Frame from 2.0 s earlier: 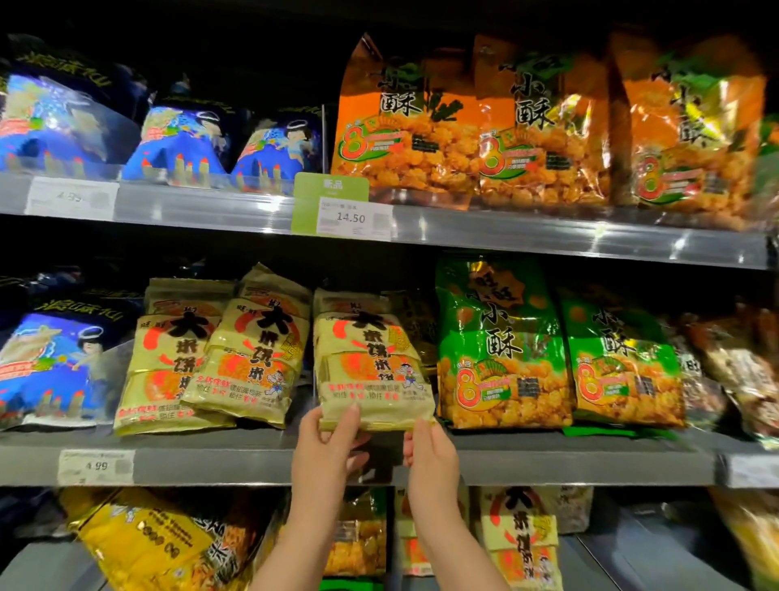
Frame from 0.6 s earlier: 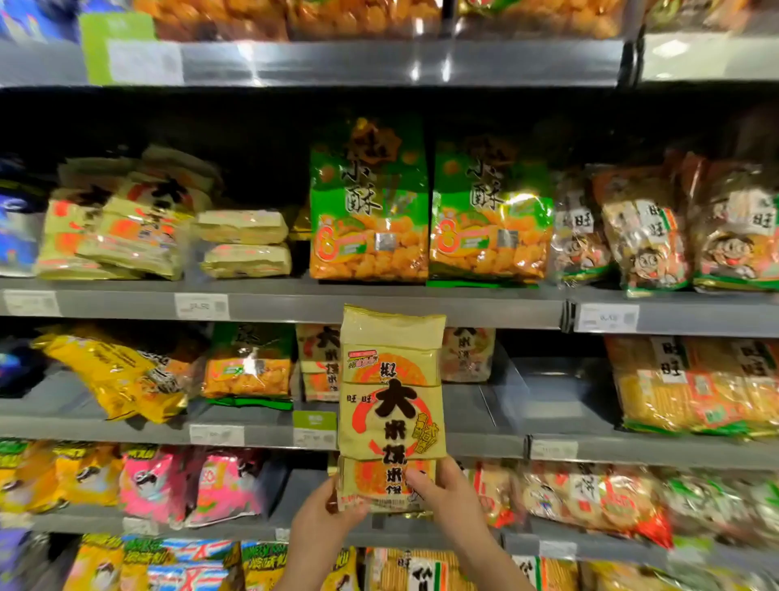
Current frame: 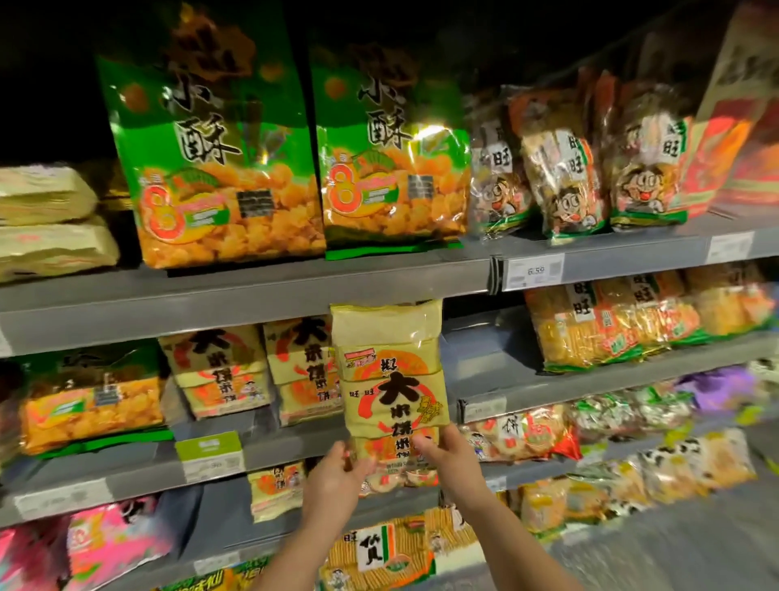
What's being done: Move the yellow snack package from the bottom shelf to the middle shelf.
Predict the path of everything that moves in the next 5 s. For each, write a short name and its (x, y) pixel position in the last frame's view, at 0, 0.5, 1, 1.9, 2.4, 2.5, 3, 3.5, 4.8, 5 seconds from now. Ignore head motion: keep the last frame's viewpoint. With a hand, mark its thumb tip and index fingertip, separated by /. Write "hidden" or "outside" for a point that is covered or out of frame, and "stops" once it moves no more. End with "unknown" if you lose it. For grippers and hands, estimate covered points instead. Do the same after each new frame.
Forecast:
pale yellow rice cracker pack: (392, 388) (398, 368) (398, 358) (400, 346) stops
pale yellow rice cracker pack: (43, 195) (43, 195) (43, 195) (43, 195) (43, 195) (43, 195) (43, 195) (43, 195) (62, 188) (43, 198)
pale yellow rice cracker pack: (55, 250) (55, 250) (55, 250) (55, 250) (55, 250) (55, 250) (55, 250) (56, 256) (72, 257) (49, 281)
left hand: (373, 451)/(343, 437) (377, 412)/(368, 410) (396, 424)/(385, 393) (369, 388)/(370, 372) (125, 359)/(161, 390) (45, 349)/(88, 388) outside outside outside outside
right hand: (409, 439)/(412, 427) (414, 387)/(415, 393) (434, 363)/(420, 363) (388, 394)/(380, 380) (204, 357)/(193, 363) (151, 341)/(146, 352) (21, 253)/(39, 255) (52, 275)/(42, 278) outside outside

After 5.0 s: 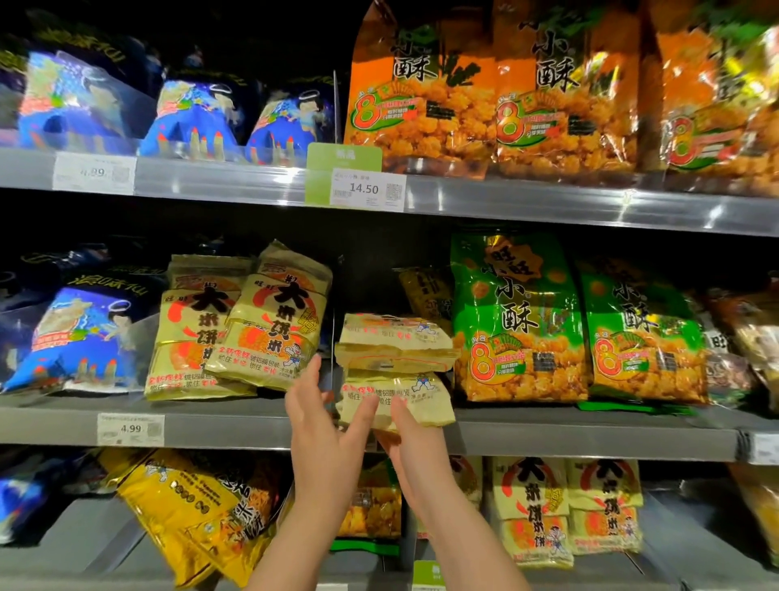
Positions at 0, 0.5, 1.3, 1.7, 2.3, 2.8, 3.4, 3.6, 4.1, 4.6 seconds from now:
pale yellow rice cracker pack: (396, 341) (391, 354) (388, 373) (392, 390) (442, 472) outside outside (579, 551) (549, 514) (545, 514)
pale yellow rice cracker pack: (396, 398) (403, 439) (404, 479) (392, 504) (501, 470) outside outside (661, 556) (625, 524) (617, 521)
left hand: (376, 389)/(319, 350) (369, 379)/(355, 365) (387, 445)/(365, 419) (382, 436)/(325, 382) outside/(412, 477) outside outside/(544, 587) outside/(530, 530) (552, 554)/(506, 503) (544, 566)/(541, 583)
right hand: (389, 396)/(398, 379) (389, 440)/(403, 427) (435, 424)/(433, 411) (426, 443)/(442, 419) (547, 530)/(545, 493) outside outside outside/(704, 574) (656, 539)/(649, 529) (627, 573)/(646, 547)

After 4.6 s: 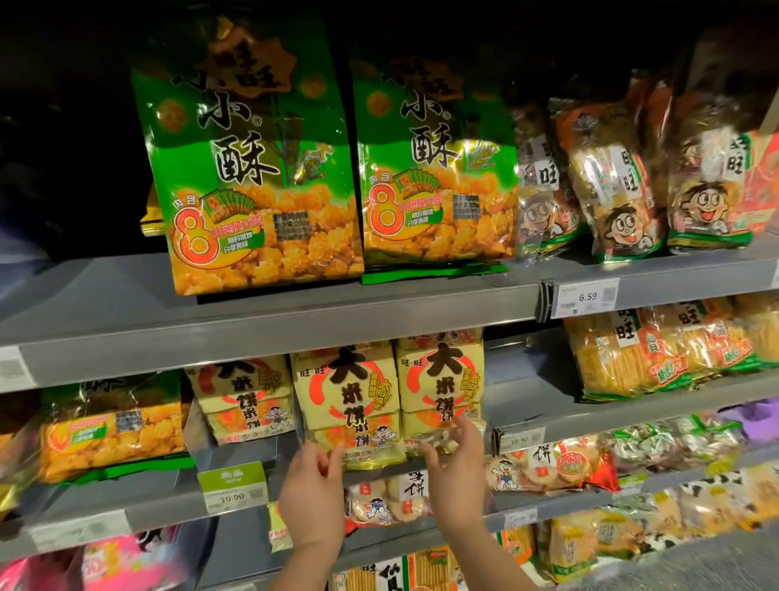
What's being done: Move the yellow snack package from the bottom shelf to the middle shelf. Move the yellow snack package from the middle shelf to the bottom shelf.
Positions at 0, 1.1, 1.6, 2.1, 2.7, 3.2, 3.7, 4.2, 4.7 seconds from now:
pale yellow rice cracker pack: (279, 526) (279, 526) (279, 526) (279, 526) (290, 503) (287, 513) (254, 588) outside (208, 570)
left hand: (343, 450)/(332, 469) (354, 477)/(346, 423) (361, 494)/(345, 435) outside/(226, 578) (253, 548)/(239, 538) (264, 531)/(254, 526) outside outside outside
right hand: (428, 440)/(453, 411) (435, 461)/(430, 406) (427, 480)/(425, 420) (331, 564)/(337, 515) (299, 517)/(322, 492) (278, 520)/(304, 513) (253, 582)/(294, 554) outside outside/(258, 534)

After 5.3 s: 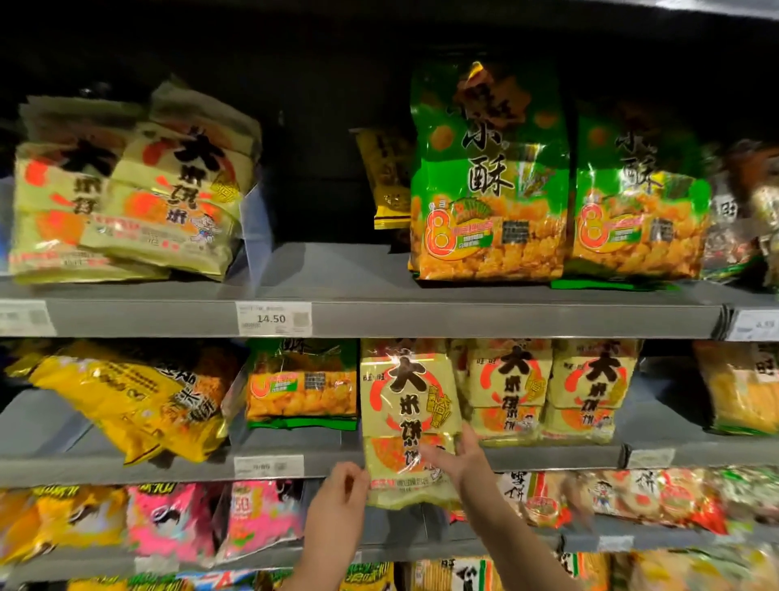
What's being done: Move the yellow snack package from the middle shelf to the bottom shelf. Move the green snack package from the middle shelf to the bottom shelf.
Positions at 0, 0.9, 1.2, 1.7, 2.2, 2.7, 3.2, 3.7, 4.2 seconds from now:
pale yellow rice cracker pack: (410, 420) (406, 390) (408, 387) (408, 388) (415, 392) stops
green snack bag: (302, 383) (302, 383) (302, 383) (302, 383) (302, 383) (302, 383) (295, 385) (273, 390) (273, 411)
left hand: (365, 473)/(367, 488) (398, 452)/(402, 436) (400, 450)/(404, 434) (391, 428)/(393, 439) (351, 432)/(358, 436) (272, 454)/(266, 447) (274, 443)/(243, 420) (268, 444)/(257, 443) (262, 472)/(252, 477)
right hand: (418, 448)/(437, 424) (423, 462)/(427, 446) (413, 458)/(409, 427) (417, 460)/(406, 440) (387, 440)/(375, 431) (315, 429)/(345, 404) (337, 414)/(333, 425) (314, 400)/(327, 419) (316, 449)/(333, 480)

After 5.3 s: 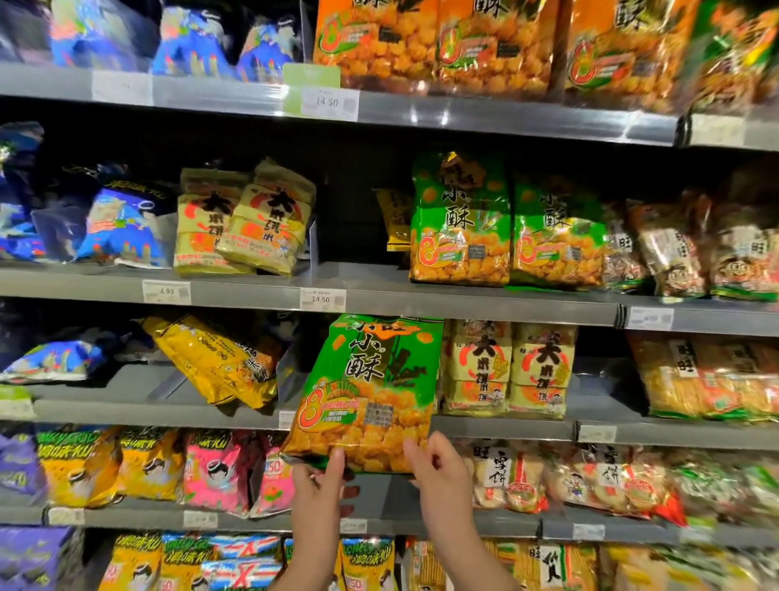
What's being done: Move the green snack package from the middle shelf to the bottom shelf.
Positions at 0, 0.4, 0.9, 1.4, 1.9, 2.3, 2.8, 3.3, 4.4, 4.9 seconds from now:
green snack bag: (368, 392) (358, 404) (378, 348) (382, 259) (421, 232) (455, 228) (500, 220) (490, 214) (486, 221) (486, 223)
golden yellow seaweed cracker bag: (394, 219) (394, 219) (394, 219) (394, 219) (394, 219) (394, 219) (394, 219) (394, 219) (357, 226) (355, 233)
left hand: (342, 442)/(333, 455) (335, 464)/(324, 490) (355, 414)/(344, 417) (358, 315)/(349, 322) (380, 293)/(382, 301) (413, 284)/(405, 303) (429, 276)/(430, 292) (409, 240)/(372, 224) (360, 252)/(342, 237) (362, 212)/(345, 194)
right hand: (406, 438)/(427, 472) (400, 465)/(424, 499) (418, 414)/(445, 451) (416, 308)/(430, 334) (453, 286)/(461, 308) (488, 281)/(494, 305) (532, 269)/(540, 294) (514, 264)/(508, 285) (507, 271)/(498, 296) (499, 275)/(491, 298)

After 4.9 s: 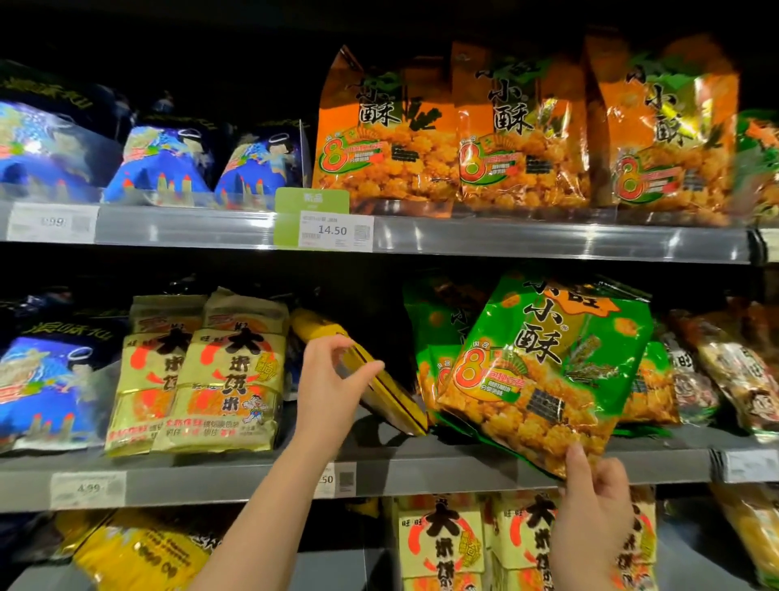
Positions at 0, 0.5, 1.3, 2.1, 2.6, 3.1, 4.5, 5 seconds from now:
green snack bag: (547, 369) (553, 368) (562, 373) (527, 370) (430, 361) (379, 353) (397, 368) (397, 368)
golden yellow seaweed cracker bag: (363, 372) (368, 381) (365, 382) (339, 365) (230, 398) (212, 373) outside outside
left hand: (379, 360)/(354, 337) (354, 389)/(325, 383) (383, 380)/(339, 389) (344, 406)/(345, 401) (249, 475)/(224, 486) (213, 435)/(207, 433) outside outside
right hand: (579, 444)/(578, 485) (570, 446)/(569, 488) (585, 455)/(586, 499) (567, 448)/(569, 492) (481, 411)/(494, 447) (429, 393)/(440, 420) outside outside

